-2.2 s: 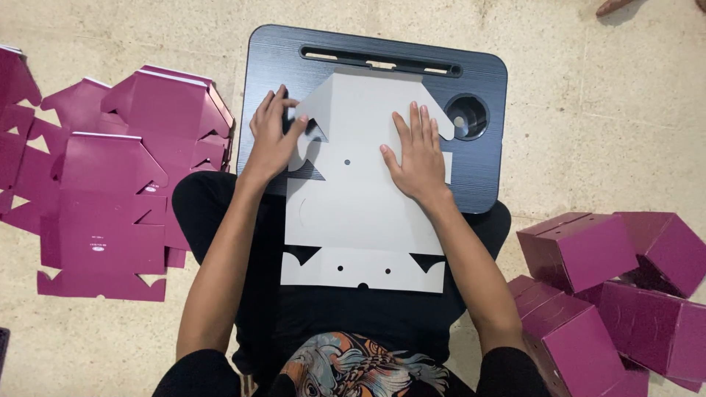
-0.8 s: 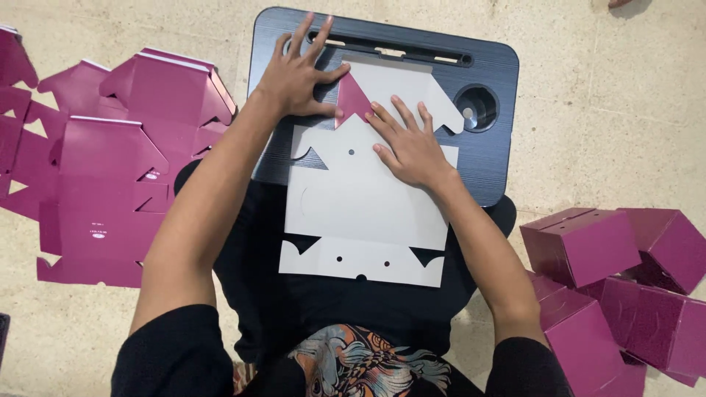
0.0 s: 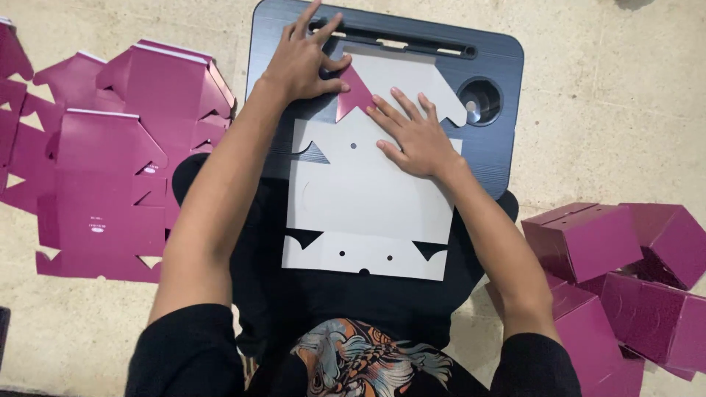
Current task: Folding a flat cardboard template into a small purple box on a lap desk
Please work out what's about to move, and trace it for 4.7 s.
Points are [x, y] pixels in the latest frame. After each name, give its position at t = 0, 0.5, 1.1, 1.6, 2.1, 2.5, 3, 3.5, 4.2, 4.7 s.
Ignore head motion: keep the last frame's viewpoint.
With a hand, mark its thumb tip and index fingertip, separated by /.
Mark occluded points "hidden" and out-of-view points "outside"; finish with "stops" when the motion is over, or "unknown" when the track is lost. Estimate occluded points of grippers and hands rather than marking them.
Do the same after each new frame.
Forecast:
left hand: [347, 90]/[350, 65] [346, 114]/[349, 64] [347, 96]/[349, 65] [349, 102]/[351, 62] [345, 123]/[355, 58] [348, 92]/[354, 62] [349, 84]/[342, 62] [347, 104]/[344, 70] [348, 87]/[345, 69] [358, 120]/[350, 90]
right hand: [378, 145]/[368, 110] [378, 143]/[366, 110] [379, 144]/[366, 112] [380, 145]/[366, 115] [379, 143]/[365, 113] [379, 144]/[365, 114] [379, 144]/[366, 114] [379, 145]/[365, 115] [400, 128]/[394, 109] [428, 102]/[461, 80]

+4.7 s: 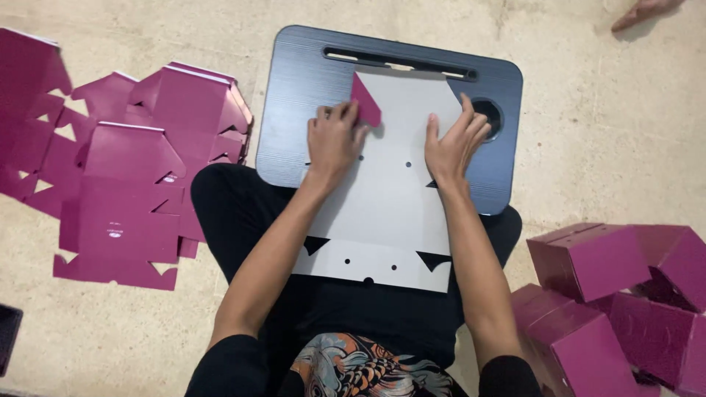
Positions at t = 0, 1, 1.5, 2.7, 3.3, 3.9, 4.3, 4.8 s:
purple and white cardboard box template: [382, 176] [386, 163] stops
left hand: [366, 135]/[359, 107] [374, 153]/[388, 140] [395, 165]/[413, 144] [395, 168]/[415, 154] stops
right hand: [432, 119]/[462, 99] [462, 144]/[443, 146] [429, 106]/[446, 55] [400, 108]/[402, 37] [395, 107]/[394, 42] [384, 108]/[381, 39] [373, 105]/[373, 43] [395, 107]/[405, 43]

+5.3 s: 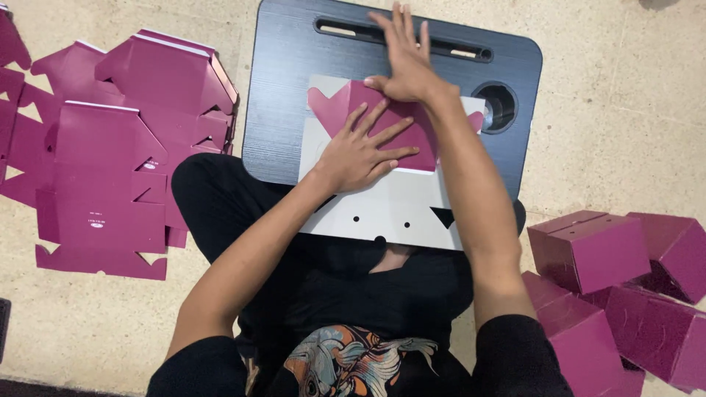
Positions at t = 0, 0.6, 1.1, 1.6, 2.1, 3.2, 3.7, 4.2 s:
purple and white cardboard box template: [387, 163] [388, 161] [387, 160] [390, 161] [390, 163] [387, 166] [391, 139] [391, 140]
left hand: [399, 163]/[420, 148] [400, 164]/[422, 146] [398, 164]/[418, 150] [399, 162]/[421, 146] [379, 180]/[411, 102] [398, 134]/[405, 104] [433, 158]/[441, 120] [431, 167]/[440, 128]
right hand: [367, 85]/[372, 13] [434, 96]/[452, 25] [352, 82]/[354, 12] [433, 94]/[458, 41] [430, 164]/[484, 111] [440, 148]/[493, 103] [439, 148]/[487, 108] [430, 142]/[459, 111]

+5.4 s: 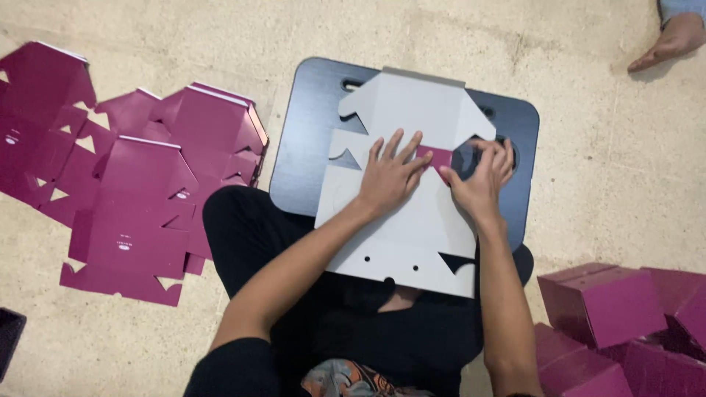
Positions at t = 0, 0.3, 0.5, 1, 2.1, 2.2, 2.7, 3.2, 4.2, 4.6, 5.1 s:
left hand: [422, 170]/[432, 155] [419, 173]/[432, 156] [419, 172]/[432, 157] [420, 170]/[433, 155] [421, 170]/[434, 154] [421, 169]/[434, 154] [420, 168]/[434, 153] [420, 169]/[434, 154] [372, 150]/[367, 124] [347, 136]/[351, 131] [370, 145]/[380, 145]
right hand: [439, 170]/[468, 147] [445, 158]/[493, 128] [443, 172]/[491, 137] [449, 157]/[498, 122] [446, 173]/[495, 135] [448, 165]/[496, 129] [445, 173]/[489, 132] [451, 146]/[500, 114] [412, 188]/[431, 155] [412, 188]/[426, 154] [409, 184]/[400, 153]

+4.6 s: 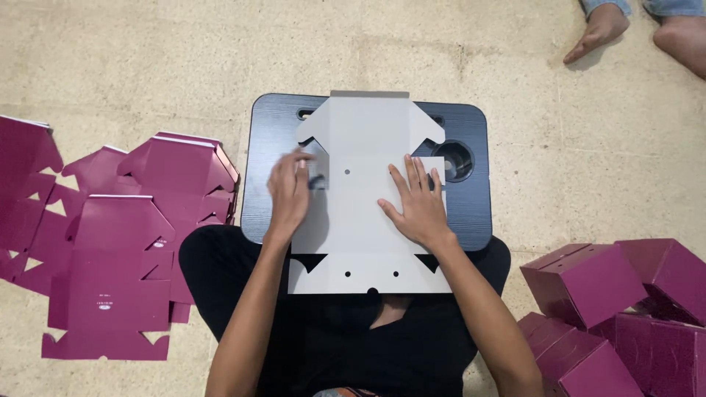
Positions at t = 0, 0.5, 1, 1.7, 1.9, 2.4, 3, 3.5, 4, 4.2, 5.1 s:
purple and white cardboard box template: [370, 193] [371, 192] [372, 193] [370, 192] [370, 193] [371, 194] [371, 192] [376, 182] [373, 182] [372, 180] [373, 170]
left hand: [307, 163]/[312, 158] [334, 168]/[343, 166] [339, 178]/[345, 165] [340, 176]/[346, 164] [339, 187]/[346, 165] [340, 176]/[344, 165] [335, 173]/[331, 152] [318, 160]/[302, 144] [410, 235]/[407, 198] [408, 236]/[412, 201] [403, 227]/[414, 198]
right hand: [379, 202]/[388, 168] [376, 199]/[362, 170] [377, 199]/[364, 170] [376, 197]/[370, 169] [377, 197]/[375, 167] [381, 195]/[382, 168] [382, 194]/[384, 169] [390, 178]/[396, 153] [447, 198]/[460, 182] [438, 217]/[453, 205] [430, 208]/[442, 187]

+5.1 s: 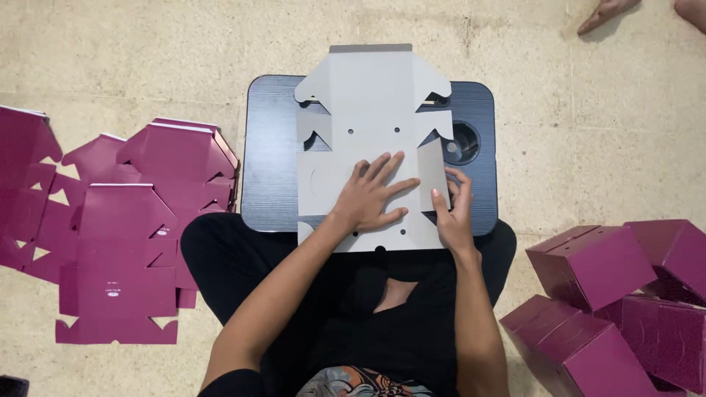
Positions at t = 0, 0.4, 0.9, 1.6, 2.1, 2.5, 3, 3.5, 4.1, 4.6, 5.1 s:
left hand: [407, 211]/[418, 181] [402, 202]/[415, 177] [404, 199]/[403, 157] [410, 208]/[406, 157] [411, 196]/[404, 150] [411, 203]/[406, 154] [399, 177]/[407, 150] [400, 180]/[409, 153] [396, 174]/[406, 149] [401, 181]/[409, 152] [402, 178]/[409, 148]
right hand: [434, 191]/[447, 169] [407, 211]/[420, 173] [410, 205]/[407, 187] [415, 146]/[453, 108] [411, 196]/[444, 149] [416, 173]/[457, 130] [414, 163]/[451, 120] [415, 167]/[459, 125] [407, 207]/[444, 159] [415, 163]/[462, 113] [416, 139]/[461, 107]

